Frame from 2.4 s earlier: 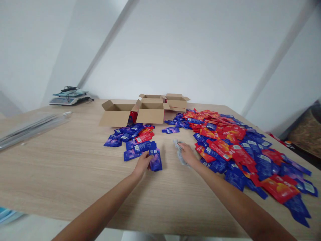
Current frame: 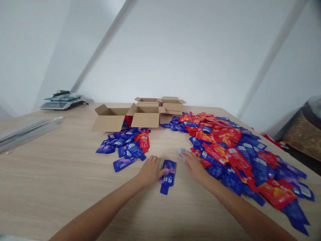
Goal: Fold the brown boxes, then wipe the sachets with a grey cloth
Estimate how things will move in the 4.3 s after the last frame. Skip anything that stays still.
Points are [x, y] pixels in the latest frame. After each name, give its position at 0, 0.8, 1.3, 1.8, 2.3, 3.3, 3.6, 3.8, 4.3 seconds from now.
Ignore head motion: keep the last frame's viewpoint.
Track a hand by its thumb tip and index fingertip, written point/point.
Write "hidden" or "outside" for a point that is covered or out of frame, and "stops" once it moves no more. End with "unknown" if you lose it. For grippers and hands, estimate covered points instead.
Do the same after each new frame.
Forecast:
grey cloth: [183, 153] [170, 158] [189, 161] [190, 161] [182, 155] [166, 170] [175, 156] [177, 160] [197, 171]
blue sachet: [168, 175] [148, 157] [137, 147] hidden hidden hidden hidden hidden hidden
red sachet: hidden hidden hidden hidden [162, 164] [165, 168] [169, 163] [169, 162] [162, 164]
right hand: [186, 161]/[178, 155] [176, 166]/[169, 157] [189, 150]/[186, 149] [206, 135]/[204, 134] [185, 163]/[178, 155] [168, 174]/[158, 168] [180, 164]/[171, 158] [179, 166]/[171, 159] [187, 152]/[188, 150]

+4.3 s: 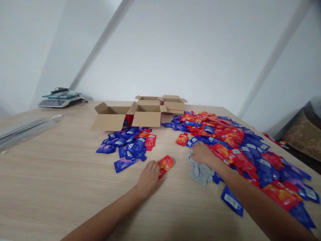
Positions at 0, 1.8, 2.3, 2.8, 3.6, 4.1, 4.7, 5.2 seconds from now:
grey cloth: [201, 171] [193, 161] [188, 163] [190, 163] [167, 169] [174, 159] [191, 160] [191, 160]
red sachet: [165, 165] [148, 156] stops
red sachet: [183, 139] [168, 160] [147, 154] [137, 148] stops
blue sachet: hidden hidden hidden hidden [160, 180] [166, 168] [141, 145] [145, 142]
blue sachet: hidden hidden hidden [194, 145] [194, 145] [194, 145] [193, 144] [167, 164]
left hand: [166, 177]/[164, 166] [168, 164]/[168, 172] [148, 153]/[146, 165] [163, 162]/[165, 167] [167, 175]/[164, 179] [161, 182]/[162, 184] [139, 148]/[135, 140] [164, 169]/[163, 165]
right hand: [190, 152]/[191, 150] [192, 158]/[186, 151] [184, 152]/[182, 151] [198, 137]/[196, 134] [169, 175]/[161, 165] [176, 160]/[169, 154] [195, 146]/[194, 141] [170, 163]/[165, 160]

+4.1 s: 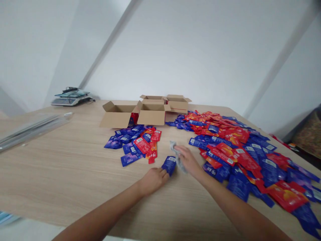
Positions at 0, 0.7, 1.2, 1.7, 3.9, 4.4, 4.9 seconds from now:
grey cloth: [178, 156] [194, 157] [194, 157] [168, 160] [187, 155] stops
blue sachet: [169, 165] [146, 142] [150, 139] [150, 139] hidden hidden hidden
blue sachet: [197, 143] [196, 142] [170, 160] [177, 163] [152, 141] stops
red sachet: hidden hidden hidden hidden [169, 164] [169, 157] [153, 148]
left hand: [164, 178]/[165, 180] [144, 145]/[140, 137] [168, 166]/[166, 162] [169, 163]/[170, 171] [163, 161]/[161, 170] [162, 163]/[163, 164] unknown
right hand: [179, 157]/[172, 151] [198, 145]/[197, 140] [173, 159]/[168, 157] [169, 167]/[162, 158] [186, 154]/[182, 149] [189, 155]/[182, 149] [185, 161]/[178, 155]

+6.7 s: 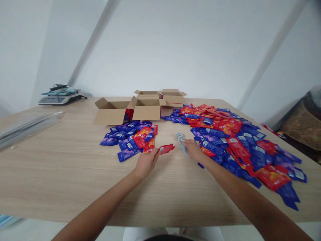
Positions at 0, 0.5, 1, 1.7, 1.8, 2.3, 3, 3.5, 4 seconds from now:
grey cloth: [182, 143] [168, 151] [189, 144] [187, 141] [184, 143] [182, 141] [190, 145] [190, 145] [188, 142]
red sachet: [166, 149] [169, 165] [153, 148] [134, 128] stops
blue sachet: hidden hidden [206, 142] [163, 153] [163, 152] [168, 147] [147, 137] [152, 135] [152, 135]
red sachet: hidden hidden hidden hidden hidden hidden hidden [213, 135] [165, 157]
left hand: [158, 156]/[159, 158] [163, 171]/[164, 171] unknown
right hand: [189, 147]/[181, 142] [175, 161]/[166, 156] [208, 148]/[207, 142] [184, 144]/[182, 139] [184, 146]/[179, 141] [187, 145]/[178, 141] [196, 147]/[197, 139] [212, 132]/[214, 128] [188, 147]/[185, 143]

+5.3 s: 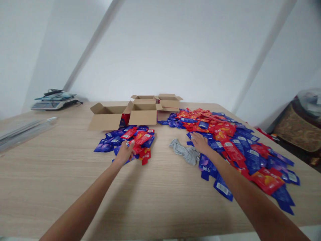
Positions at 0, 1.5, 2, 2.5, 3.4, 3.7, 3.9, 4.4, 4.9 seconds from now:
grey cloth: [185, 152] [179, 145] [180, 153] [186, 154] [161, 159] [184, 145] [166, 154] [189, 151] [189, 151]
blue sachet: [148, 141] [148, 141] [148, 141] [148, 141] [148, 141] [148, 141] [148, 141] [148, 141] [158, 140]
blue sachet: [195, 137] [162, 162] [157, 150] [143, 145] [143, 145] [143, 145] [143, 145] hidden hidden
blue sachet: hidden hidden hidden [194, 139] [165, 166] [165, 159] [164, 170] [148, 141] [151, 135]
left hand: [136, 142]/[134, 142] [155, 170]/[157, 170] [148, 153]/[147, 156] [155, 155]/[154, 155] [166, 170]/[166, 170] [157, 168]/[158, 167] [159, 176]/[162, 175] [145, 145]/[143, 143] [160, 150]/[163, 145]
right hand: [193, 141]/[190, 136] [181, 147]/[174, 145] [185, 152]/[179, 149] [194, 138]/[193, 137] [171, 167]/[163, 160] [186, 146]/[179, 142] [174, 160]/[166, 154] [197, 146]/[195, 140] [206, 146]/[207, 142]

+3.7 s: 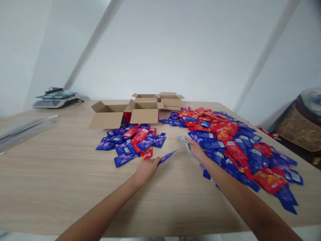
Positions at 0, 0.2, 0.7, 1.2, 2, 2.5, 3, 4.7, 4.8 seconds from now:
grey cloth: [185, 143] [168, 152] [190, 149] [190, 149] [189, 150] [171, 149] [169, 147] [186, 171] [180, 176]
blue sachet: [167, 157] [166, 168] [150, 139] [153, 132] hidden hidden hidden hidden hidden
blue sachet: hidden hidden hidden hidden [176, 154] [179, 151] [167, 156] [153, 146] [153, 146]
left hand: [159, 165]/[160, 164] [161, 173]/[164, 172] [147, 142]/[145, 141] [161, 148]/[164, 142] [161, 145]/[162, 144] [173, 162]/[173, 154] [167, 151]/[165, 161] [176, 152]/[175, 151] [173, 155]/[172, 156]
right hand: [188, 144]/[180, 140] [176, 158]/[168, 151] [199, 144]/[196, 139] [208, 144]/[209, 140] [187, 143]/[185, 140] [177, 154]/[171, 148] [176, 150]/[169, 144] [181, 152]/[178, 142] [181, 167]/[176, 156]

